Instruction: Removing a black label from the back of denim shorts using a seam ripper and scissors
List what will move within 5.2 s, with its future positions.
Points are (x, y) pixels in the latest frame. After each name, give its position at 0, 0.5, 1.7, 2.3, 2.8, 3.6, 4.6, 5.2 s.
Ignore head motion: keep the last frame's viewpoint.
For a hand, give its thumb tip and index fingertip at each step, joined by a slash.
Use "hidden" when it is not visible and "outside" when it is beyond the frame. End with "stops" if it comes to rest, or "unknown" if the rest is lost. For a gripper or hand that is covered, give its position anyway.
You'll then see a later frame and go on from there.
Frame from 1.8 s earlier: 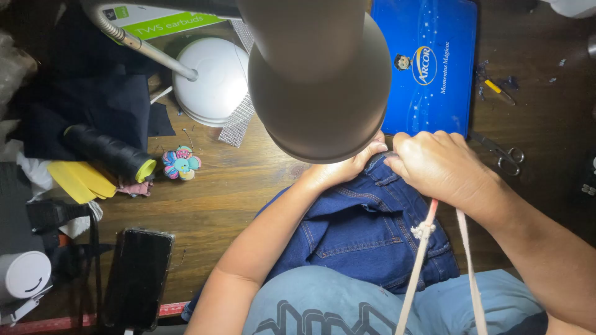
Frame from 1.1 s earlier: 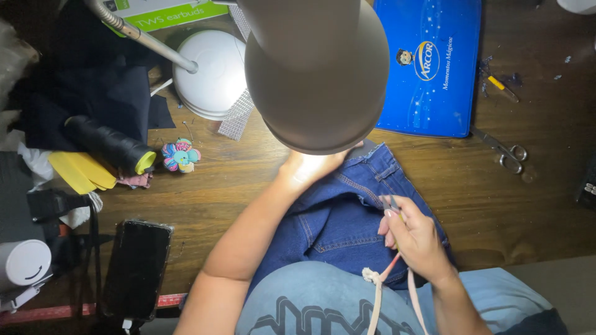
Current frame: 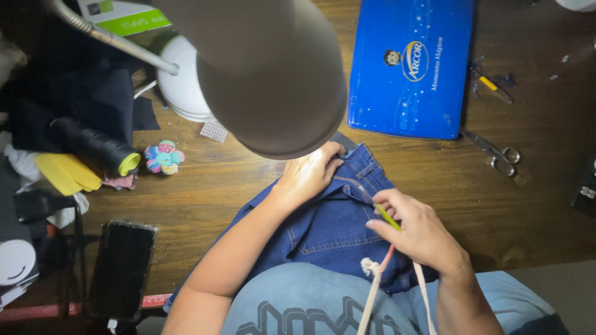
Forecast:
yellow seam ripper: (490, 85) (492, 81) (349, 180) (347, 178) (354, 160) (348, 172) (356, 173) (351, 167)
yellow-green thread snips: (388, 218) (360, 241) stops
left hand: (341, 161)/(341, 151) (336, 170)/(332, 132) (334, 171)/(331, 151) (338, 167)/(334, 162) (339, 172)/(335, 169) (339, 163)/(335, 161) stops
right hand: (373, 224)/(374, 199) (490, 85)/(497, 76) (358, 182)/(355, 179) (353, 178)/(352, 175) (360, 163)/(354, 159) (354, 172)/(351, 172) (360, 175)/(355, 175) (355, 168)/(349, 168)

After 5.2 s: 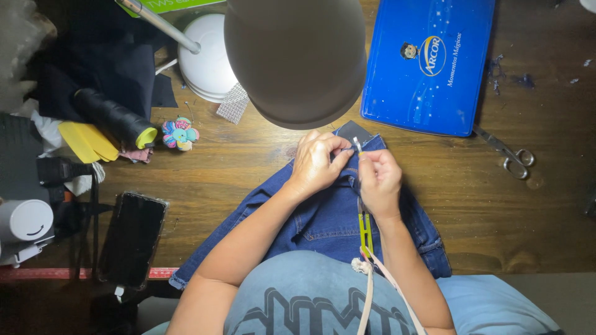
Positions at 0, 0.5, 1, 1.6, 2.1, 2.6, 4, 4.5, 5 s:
blue denim shorts: (328, 216) (326, 216) (323, 215) (320, 214) (321, 215) (319, 214) stops
yellow seam ripper: (361, 154) (360, 162) (354, 168) (346, 161) (369, 143) (342, 170) (343, 172) (342, 175) (346, 170)
left hand: (349, 153)/(348, 151) (348, 152)/(347, 150) (330, 156)/(325, 152) (333, 159)/(328, 155) (339, 157)/(333, 153) (342, 145)/(334, 147) (327, 156)/(336, 137) (336, 165)/(338, 156) (336, 161)/(340, 153)
right hand: (364, 158)/(359, 158) (365, 164)/(362, 164) (358, 173)/(356, 172) (350, 164)/(348, 164) (370, 147)/(365, 143) (344, 173)/(346, 174) (345, 175)/(344, 172) (345, 179)/(344, 176) (348, 173)/(347, 171)

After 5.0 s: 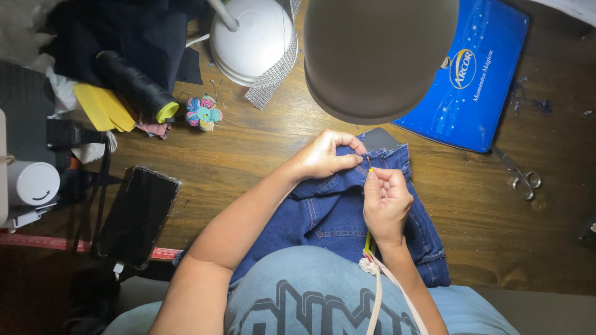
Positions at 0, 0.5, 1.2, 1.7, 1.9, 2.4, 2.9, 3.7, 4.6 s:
yellow seam ripper: (372, 170) (393, 151) (367, 158) (360, 150) (365, 147) (415, 161) (372, 172) (378, 158) (396, 129)
right hand: (374, 174)/(372, 172) (398, 155)/(400, 142) (369, 157)/(371, 155) (359, 145)/(368, 140) (362, 139)/(369, 136) (423, 170)/(416, 162) (375, 174)/(368, 170) (380, 161)/(370, 156) (392, 129)/(393, 122)

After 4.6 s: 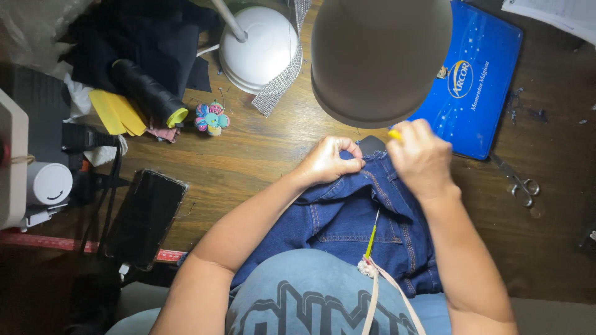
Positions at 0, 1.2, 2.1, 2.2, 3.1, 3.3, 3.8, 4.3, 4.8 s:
blue denim shorts: (340, 216) (346, 216) (351, 221) (351, 221) (333, 225) (308, 209) (234, 196) (250, 212) (254, 211)
yellow seam ripper: (395, 135) (399, 146) (447, 179) (449, 192) stops
left hand: (362, 165)/(362, 159) (375, 168)/(377, 158) (378, 178)/(378, 164) (378, 213)/(383, 179) (274, 218)/(260, 222) (241, 151)/(225, 135) (372, 189)/(365, 157) (379, 196)/(351, 178) (385, 172)/(383, 177)
right hand: (392, 137)/(393, 130) (374, 160)/(375, 152) (432, 179)/(447, 172) (467, 173)/(476, 169) (372, 172)/(376, 164) (394, 171)/(406, 167) (372, 187)/(403, 167) (391, 201)/(396, 174) (379, 185)/(383, 180)

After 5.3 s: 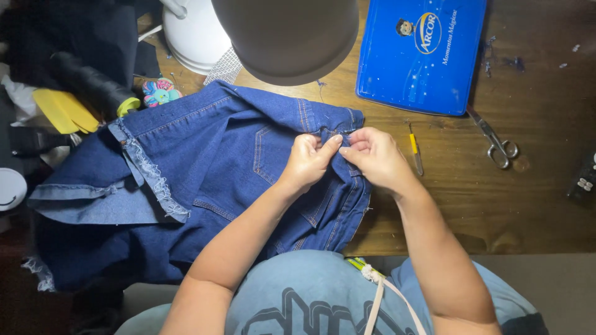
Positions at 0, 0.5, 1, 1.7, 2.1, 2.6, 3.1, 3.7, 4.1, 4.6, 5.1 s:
blue denim shorts: (205, 181) (201, 183) (206, 180) (212, 190) (212, 185) (209, 178) (203, 181) (201, 182) (197, 182) (192, 184) (191, 184)
metal scissors: (494, 140) (494, 140) (494, 140) (494, 140) (479, 153) (461, 230) (410, 194) (390, 173) (379, 167) (386, 167) (382, 165)
yellow-green thread snips: (357, 263) (357, 263) (372, 273) hidden hidden (389, 258) hidden hidden hidden hidden hidden
left hand: (345, 134)/(346, 143) (349, 133)/(348, 145) (339, 133)/(343, 141) (341, 135)/(342, 148) (341, 139)/(340, 148) (337, 138)/(340, 148) (335, 138)/(335, 153) (334, 136)/(338, 145) stops
right hand: (343, 153)/(350, 140) (354, 141)/(353, 137) (409, 276)/(379, 289) (475, 158)/(508, 138) (486, 174)/(503, 166) (450, 263)/(465, 238) (414, 228)/(411, 204) (396, 205)/(400, 177) (380, 190)/(387, 171) (389, 194)/(387, 184) (385, 191)/(391, 173)

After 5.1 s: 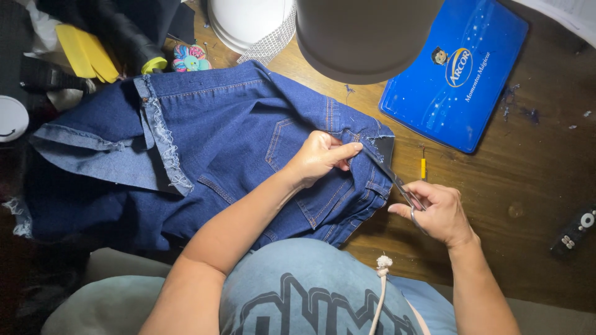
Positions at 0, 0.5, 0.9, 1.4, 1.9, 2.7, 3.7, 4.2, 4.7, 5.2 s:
blue denim shorts: (212, 160) (215, 160) (214, 159) (217, 159) (219, 161) (224, 161) stops
metal scissors: (398, 183) (393, 177) (392, 174) (392, 171) (390, 167) (391, 165) (503, 177) (498, 188) stops
small denim scrap: hidden hidden hidden hidden hidden (383, 146) (481, 106) stops
left hand: (361, 148)/(357, 155) (359, 148)/(358, 153) (360, 148)/(360, 153) (363, 147)/(363, 153) (361, 152)/(363, 149) (364, 151)/(366, 144) (362, 150)/(360, 154) (362, 150)/(358, 160) (364, 150)/(363, 156) (364, 148)/(363, 157)
right hand: (392, 208)/(401, 193) (387, 201)/(398, 186) (390, 198)/(402, 184) (386, 197)/(399, 183) (385, 192)/(398, 178) (391, 186)/(400, 175) (466, 183)/(479, 190) (411, 172)/(416, 160) (377, 156)/(372, 151) (374, 153)/(374, 157)

